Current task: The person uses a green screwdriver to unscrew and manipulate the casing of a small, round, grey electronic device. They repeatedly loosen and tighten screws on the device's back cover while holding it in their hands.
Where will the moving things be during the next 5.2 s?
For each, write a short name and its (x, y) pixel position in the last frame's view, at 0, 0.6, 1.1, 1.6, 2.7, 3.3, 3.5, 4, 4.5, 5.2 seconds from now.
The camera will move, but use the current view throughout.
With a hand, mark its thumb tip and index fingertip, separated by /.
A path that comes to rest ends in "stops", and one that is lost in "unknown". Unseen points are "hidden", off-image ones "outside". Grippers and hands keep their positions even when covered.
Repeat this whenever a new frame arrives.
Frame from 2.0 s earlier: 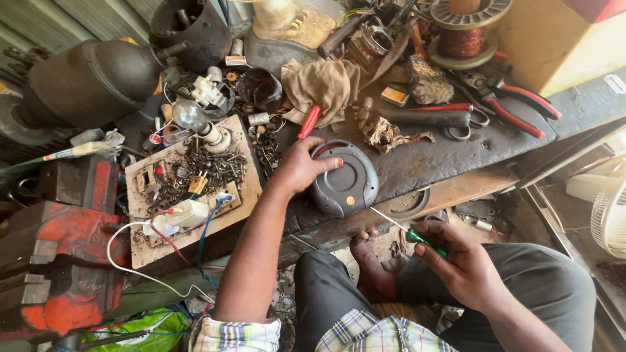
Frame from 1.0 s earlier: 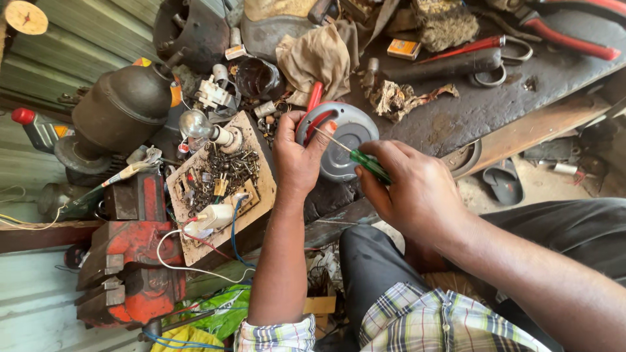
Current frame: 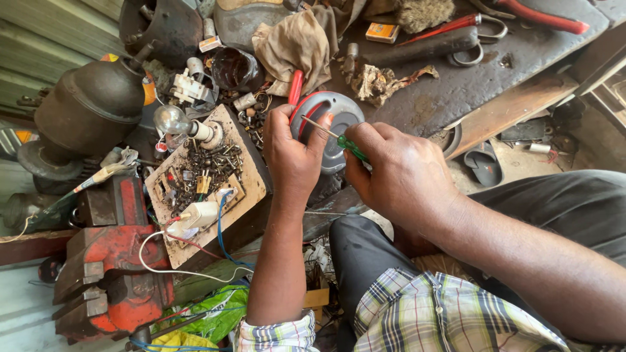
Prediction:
round grey device with red rim: (329, 130) (326, 132) (351, 119) (347, 120) (357, 121) (357, 125) (349, 119) (354, 125) (348, 126) (340, 127)
green-handled screwdriver: (342, 141) (342, 143) (360, 123) (357, 119) (367, 118) (371, 122) (372, 123) (365, 121) (350, 117) (349, 117)
left hand: (331, 117)/(299, 112) (334, 123)/(301, 110) (359, 108)/(327, 98) (357, 107)/(326, 86) (363, 107)/(341, 106) (368, 113)/(336, 92) (361, 112)/(332, 95) (360, 111)/(338, 97) unknown
right hand: (349, 158)/(358, 145) (343, 148)/(356, 148) (359, 132)/(381, 137) (384, 140)/(384, 115) (373, 124)/(397, 133) (385, 126)/(396, 114) (377, 118)/(383, 119) (368, 128)/(388, 143) (379, 130)/(380, 114) (356, 116)/(379, 135)

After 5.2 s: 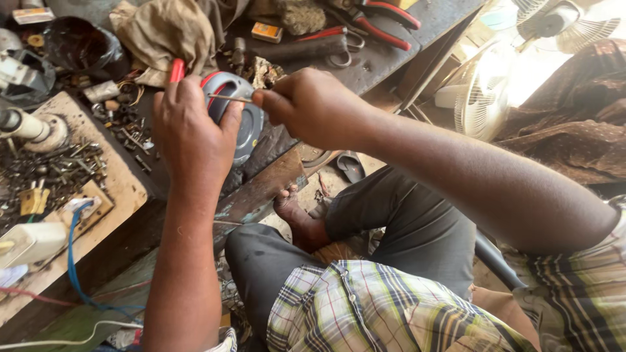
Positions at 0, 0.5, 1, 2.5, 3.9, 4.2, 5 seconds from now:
round grey device with red rim: (233, 115) (239, 119) (235, 120) (275, 120) (276, 121) (275, 122) (291, 132)
green-handled screwdriver: (246, 100) (257, 103) (246, 101) (288, 114) (293, 109) (289, 112) (231, 90)
left hand: (241, 103)/(201, 87) (248, 106)/(210, 99) (245, 103)/(215, 93) (280, 105)/(250, 84) (280, 106)/(252, 88) (278, 106)/(252, 88) (271, 101)/(263, 97)
right hand: (255, 98)/(280, 121) (263, 119)/(282, 109) (269, 122)/(262, 100) (310, 130)/(293, 112) (295, 121)/(321, 123) (311, 132)/(297, 116) (211, 82)/(255, 70)

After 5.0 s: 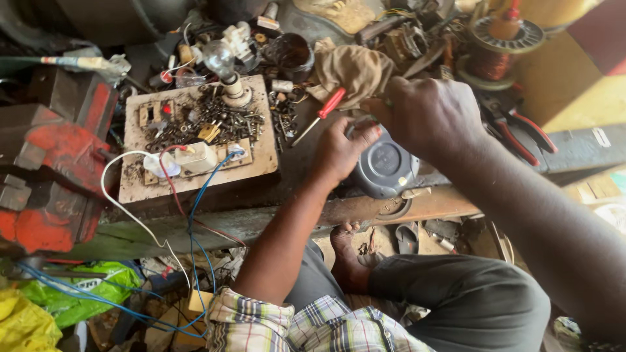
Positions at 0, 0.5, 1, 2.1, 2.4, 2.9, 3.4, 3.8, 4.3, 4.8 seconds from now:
round grey device with red rim: (382, 161) (379, 179) (376, 186) (366, 184) (368, 182) (365, 183) (364, 183) (369, 177) (369, 182) (367, 182)
green-handled screwdriver: (377, 115) (362, 138) (368, 138) (351, 139) (365, 128) (359, 123) (365, 121) (377, 129) (353, 138) (345, 136)
left hand: (379, 133)/(368, 128) (374, 157)/(362, 154) (373, 162)/(359, 157) (368, 158)/(355, 154) (367, 160)/(353, 155) (364, 156)/(350, 150) (366, 158)/(352, 152) (363, 156)/(349, 151) (365, 161)/(348, 156) (363, 161)/(347, 157)
right hand: (368, 105)/(398, 108) (360, 142)/(379, 137) (359, 150)/(372, 129) (376, 110)/(369, 98) (382, 106)/(366, 105) (383, 94)/(351, 104) (394, 95)/(359, 108) (365, 136)/(381, 134) (351, 150)/(359, 130) (347, 142)/(349, 126)

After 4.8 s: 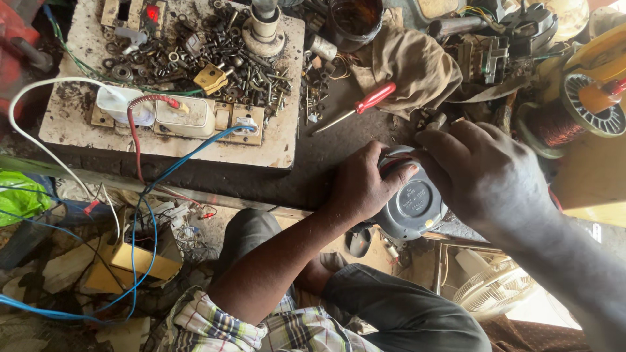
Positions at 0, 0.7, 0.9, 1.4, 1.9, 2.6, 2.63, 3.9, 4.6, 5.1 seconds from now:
round grey device with red rim: (412, 196) (410, 195) (407, 194) (402, 189) (403, 187) (495, 257) (506, 267) outside stops
green-handled screwdriver: (416, 151) (419, 160) (426, 157) (424, 151) (426, 144) (552, 193) (549, 199) (526, 201) (540, 209) (550, 215)
left hand: (415, 171)/(393, 157) (415, 168)/(393, 154) (412, 165)/(392, 153) (409, 164)/(388, 152) (410, 161)/(388, 149) (410, 147)/(390, 137) (408, 145)/(391, 137) (276, 99)/(283, 97) unknown
right hand: (416, 159)/(426, 139) (421, 171)/(419, 147) (425, 174)/(438, 148) (426, 170)/(439, 129) (431, 160)/(443, 122) (559, 205)/(570, 209) (559, 213)/(570, 215) (543, 213)/(555, 220) (488, 250)/(504, 251) (517, 230)/(537, 229)

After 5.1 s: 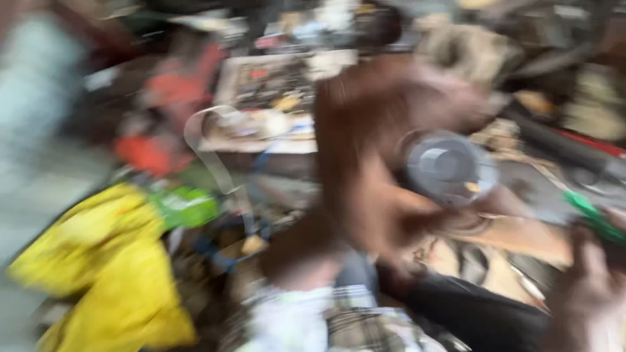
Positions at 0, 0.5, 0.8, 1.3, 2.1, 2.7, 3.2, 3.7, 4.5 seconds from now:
round grey device with red rim: (450, 168) (458, 158) (453, 151) (427, 156) stops
green-handled screwdriver: (579, 203) (605, 204) (574, 211) (515, 224) (492, 232) (479, 212) (460, 156) (463, 172) (457, 157)
left hand: (413, 168)/(364, 69) (431, 201)/(468, 129) (436, 198)/(462, 113) (416, 201)/(445, 123) (421, 191)/(444, 124) stops
right hand: (544, 220)/(564, 218) outside (603, 217)/outside (566, 229)/(536, 219) (559, 239)/(519, 230) (518, 206)/(506, 209) (463, 183)/(471, 134) (461, 193)/(469, 166) (468, 180)/(458, 150)

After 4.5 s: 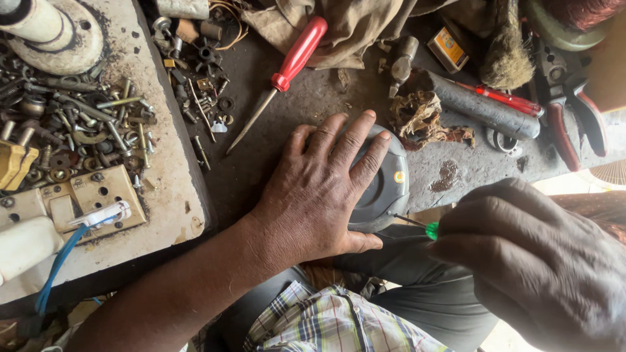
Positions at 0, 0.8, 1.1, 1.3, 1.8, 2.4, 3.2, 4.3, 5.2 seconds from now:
round grey device with red rim: (365, 179) (372, 178) (376, 173) (374, 173) (369, 174) (378, 139) (336, 118) (311, 34) (418, 194)
green-handled screwdriver: (432, 231) (451, 228) (460, 222) (453, 222) (528, 206) (415, 259) (423, 260) (428, 251) (448, 258)
left hand: (377, 246)/(381, 134) (379, 249)/(384, 130) (383, 244)/(387, 125) (384, 243)/(385, 124) (377, 241)/(377, 124) (378, 168)/(341, 59) (348, 122)/(289, 71) (317, 36)/outside (408, 111)/(393, 92)
right hand: (460, 275)/(435, 230) (457, 260)/(451, 217) (466, 251)/(473, 202) (455, 245)/(458, 192) (540, 217)/(556, 189) (427, 237)/(418, 220) (430, 239)/(419, 224) (437, 231)/(427, 213) (423, 252)/(453, 220)

